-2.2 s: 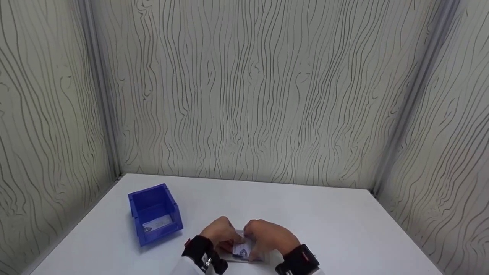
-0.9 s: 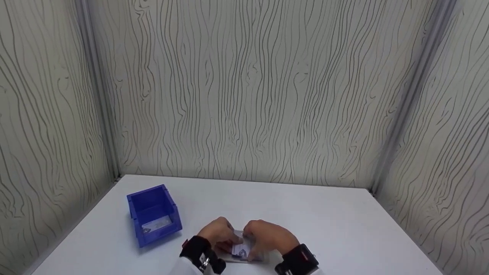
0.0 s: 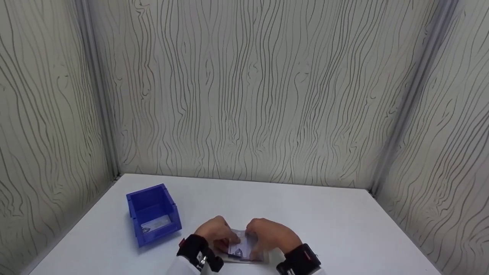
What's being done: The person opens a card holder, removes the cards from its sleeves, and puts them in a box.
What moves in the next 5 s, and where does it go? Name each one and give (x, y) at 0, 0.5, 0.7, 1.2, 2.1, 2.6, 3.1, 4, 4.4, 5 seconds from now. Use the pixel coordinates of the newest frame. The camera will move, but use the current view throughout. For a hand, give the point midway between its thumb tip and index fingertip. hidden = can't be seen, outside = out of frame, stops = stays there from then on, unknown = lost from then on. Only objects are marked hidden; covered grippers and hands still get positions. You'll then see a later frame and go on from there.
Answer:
white printed card: (238, 247) (238, 246) (233, 242) (209, 218) (153, 192) (158, 203) (163, 209) (164, 212) (164, 215) (157, 219)
left hand: (242, 247) (242, 247) (238, 244) (214, 222) (155, 199) (159, 208) (161, 210) (164, 214) (163, 213) (178, 196)

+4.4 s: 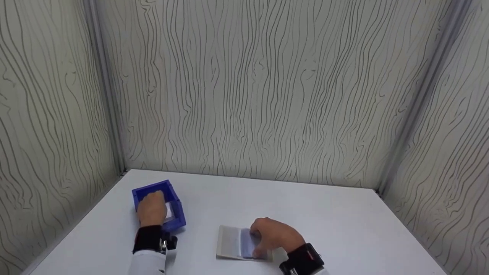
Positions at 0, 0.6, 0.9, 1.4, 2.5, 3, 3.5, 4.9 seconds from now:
white printed card: (168, 211) (162, 214) stops
left hand: (167, 209) (182, 192) (221, 202) (239, 248) (239, 250) (239, 249) (238, 248) (226, 236)
right hand: (258, 252) (260, 256) (262, 257) (261, 257) (260, 247) (258, 238) (258, 232) (245, 254)

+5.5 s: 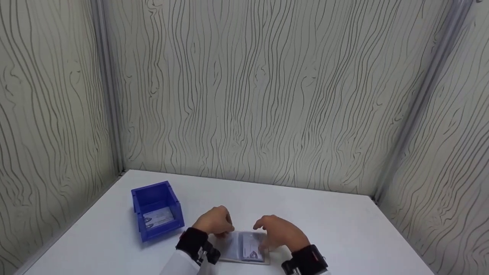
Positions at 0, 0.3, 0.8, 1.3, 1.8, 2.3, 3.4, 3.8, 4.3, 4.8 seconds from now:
white printed card: (252, 247) (252, 247) (251, 247) (247, 247) (246, 247) (245, 247) (246, 246) (244, 246) stops
left hand: (235, 237) (242, 248) stops
right hand: (261, 246) (263, 253) (263, 255) (259, 256) (256, 255) (257, 255) (263, 260) stops

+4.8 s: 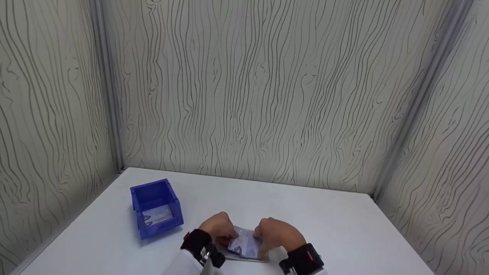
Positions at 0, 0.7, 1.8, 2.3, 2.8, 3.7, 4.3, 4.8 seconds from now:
white printed card: (241, 243) (240, 244) (238, 243) (237, 243) (220, 215) (161, 181) (163, 188) (164, 202)
left hand: (241, 244) (245, 246) (242, 245) (244, 247) (221, 219) (160, 187) (160, 191) (164, 199)
right hand: (264, 257) (264, 253) (256, 255) (254, 254) (254, 255) (255, 257) stops

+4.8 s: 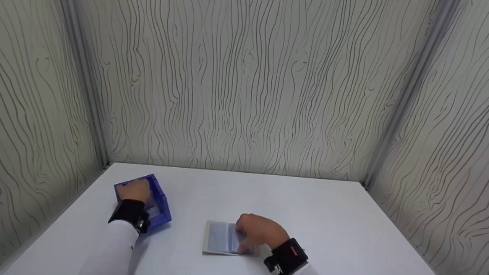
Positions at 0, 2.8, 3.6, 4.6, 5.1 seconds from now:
white printed card: (151, 199) (140, 208) stops
left hand: (151, 195) (221, 243) (221, 244) unknown
right hand: (247, 253) (249, 249) (252, 238) (252, 232) (235, 232)

